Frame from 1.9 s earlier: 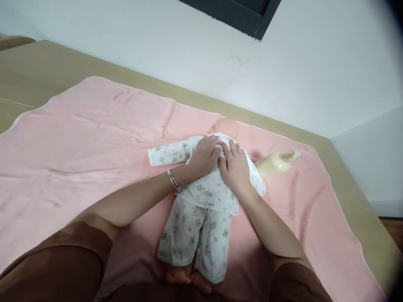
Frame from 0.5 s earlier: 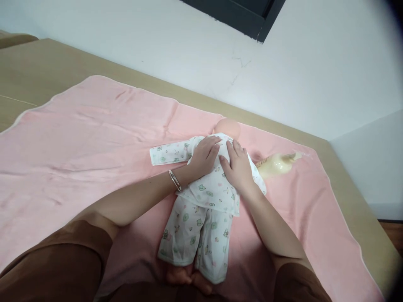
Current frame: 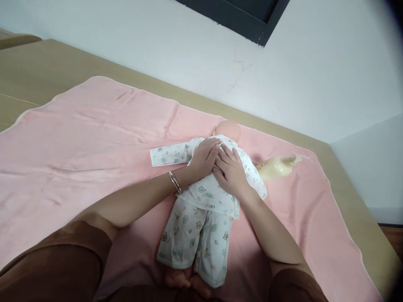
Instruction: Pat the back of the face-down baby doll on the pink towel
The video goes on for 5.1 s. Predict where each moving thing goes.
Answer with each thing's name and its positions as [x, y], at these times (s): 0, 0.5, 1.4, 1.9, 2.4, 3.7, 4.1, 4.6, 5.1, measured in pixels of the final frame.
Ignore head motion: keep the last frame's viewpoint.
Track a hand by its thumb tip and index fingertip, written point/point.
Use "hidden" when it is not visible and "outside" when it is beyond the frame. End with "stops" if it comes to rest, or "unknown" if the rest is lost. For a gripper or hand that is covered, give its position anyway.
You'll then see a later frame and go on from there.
left hand: [217, 146]/[223, 143] [219, 145]/[224, 143] [216, 151]/[220, 143] [221, 152]/[220, 140] [214, 147]/[218, 140] [218, 152]/[218, 141] [221, 155]/[221, 151] [220, 155]/[222, 151] [217, 152]/[220, 141]

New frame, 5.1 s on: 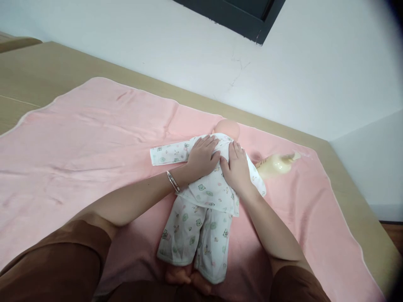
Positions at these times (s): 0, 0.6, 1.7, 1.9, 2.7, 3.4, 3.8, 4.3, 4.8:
left hand: [217, 151]/[219, 140] [217, 152]/[216, 139] [219, 153]/[219, 144] [219, 153]/[219, 141] [218, 152]/[218, 141] [218, 152]/[219, 142] [218, 152]/[219, 142] [217, 153]/[219, 140] [219, 156]/[220, 153]

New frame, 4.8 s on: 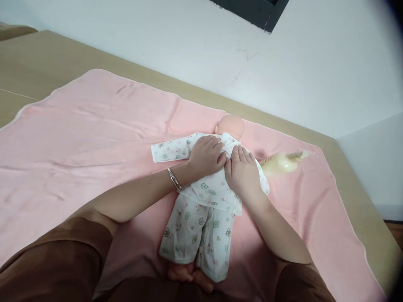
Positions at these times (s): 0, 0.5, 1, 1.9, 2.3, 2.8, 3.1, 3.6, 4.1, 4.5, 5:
yellow pump bottle: [283, 163] [283, 163] [283, 163] [283, 163] [283, 163] [283, 163] [283, 163] [283, 163] [295, 161] [283, 163] [279, 163]
left hand: [222, 152]/[223, 149] [222, 151]/[224, 144] [221, 151]/[224, 139] [223, 146]/[222, 135] [221, 144]/[222, 136] [221, 144]/[222, 136] [222, 145]/[222, 136] [258, 182]/[257, 164] [277, 142]/[293, 154] [272, 156]/[287, 175] [255, 151]/[274, 163]
right hand: [228, 158]/[233, 146] [226, 154]/[234, 142] [227, 153]/[234, 141] [228, 154]/[241, 132] [223, 157]/[225, 141] [221, 158]/[223, 142] [252, 153]/[252, 132] [339, 157]/[330, 140] [317, 164]/[295, 154] [308, 159]/[300, 157] [301, 151]/[298, 157]

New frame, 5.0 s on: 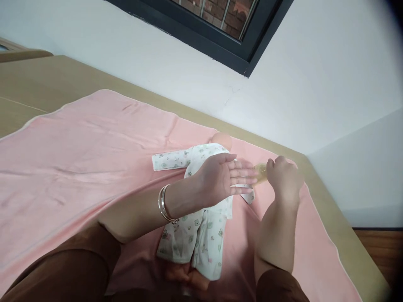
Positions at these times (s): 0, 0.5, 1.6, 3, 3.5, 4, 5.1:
left hand: [240, 157]/[253, 167] [244, 165]/[259, 177] unknown
right hand: [275, 161]/[274, 167] [274, 162]/[274, 163] [217, 215]/[243, 164] [207, 197]/[226, 157] [215, 164]/[220, 142] [217, 160]/[215, 148] [217, 163]/[216, 153]

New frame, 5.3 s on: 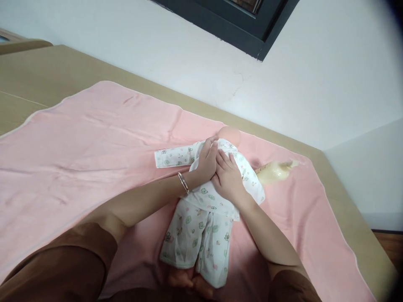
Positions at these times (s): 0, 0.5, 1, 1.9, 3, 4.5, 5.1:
left hand: [215, 141]/[220, 140] [219, 150]/[223, 143] [224, 156]/[228, 146] [220, 156]/[223, 148] stops
right hand: [215, 171]/[211, 155] [215, 173]/[216, 157] [218, 171]/[220, 155] [224, 163]/[232, 151] [226, 161]/[234, 150] [227, 161]/[229, 149] [227, 161]/[229, 148]

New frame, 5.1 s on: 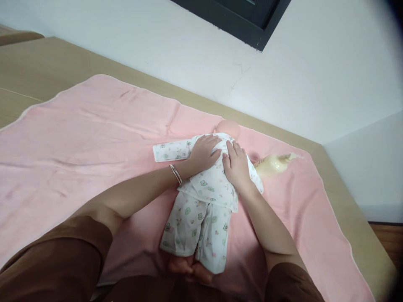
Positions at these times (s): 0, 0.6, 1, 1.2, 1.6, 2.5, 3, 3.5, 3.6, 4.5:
right hand: [225, 154]/[227, 142] [226, 154]/[228, 141] [225, 153]/[227, 141] [225, 154]/[227, 143] [225, 153]/[229, 141] [227, 155]/[230, 144] [227, 155]/[230, 144] [227, 155]/[230, 144] [227, 155]/[230, 144] [265, 143]/[277, 132]

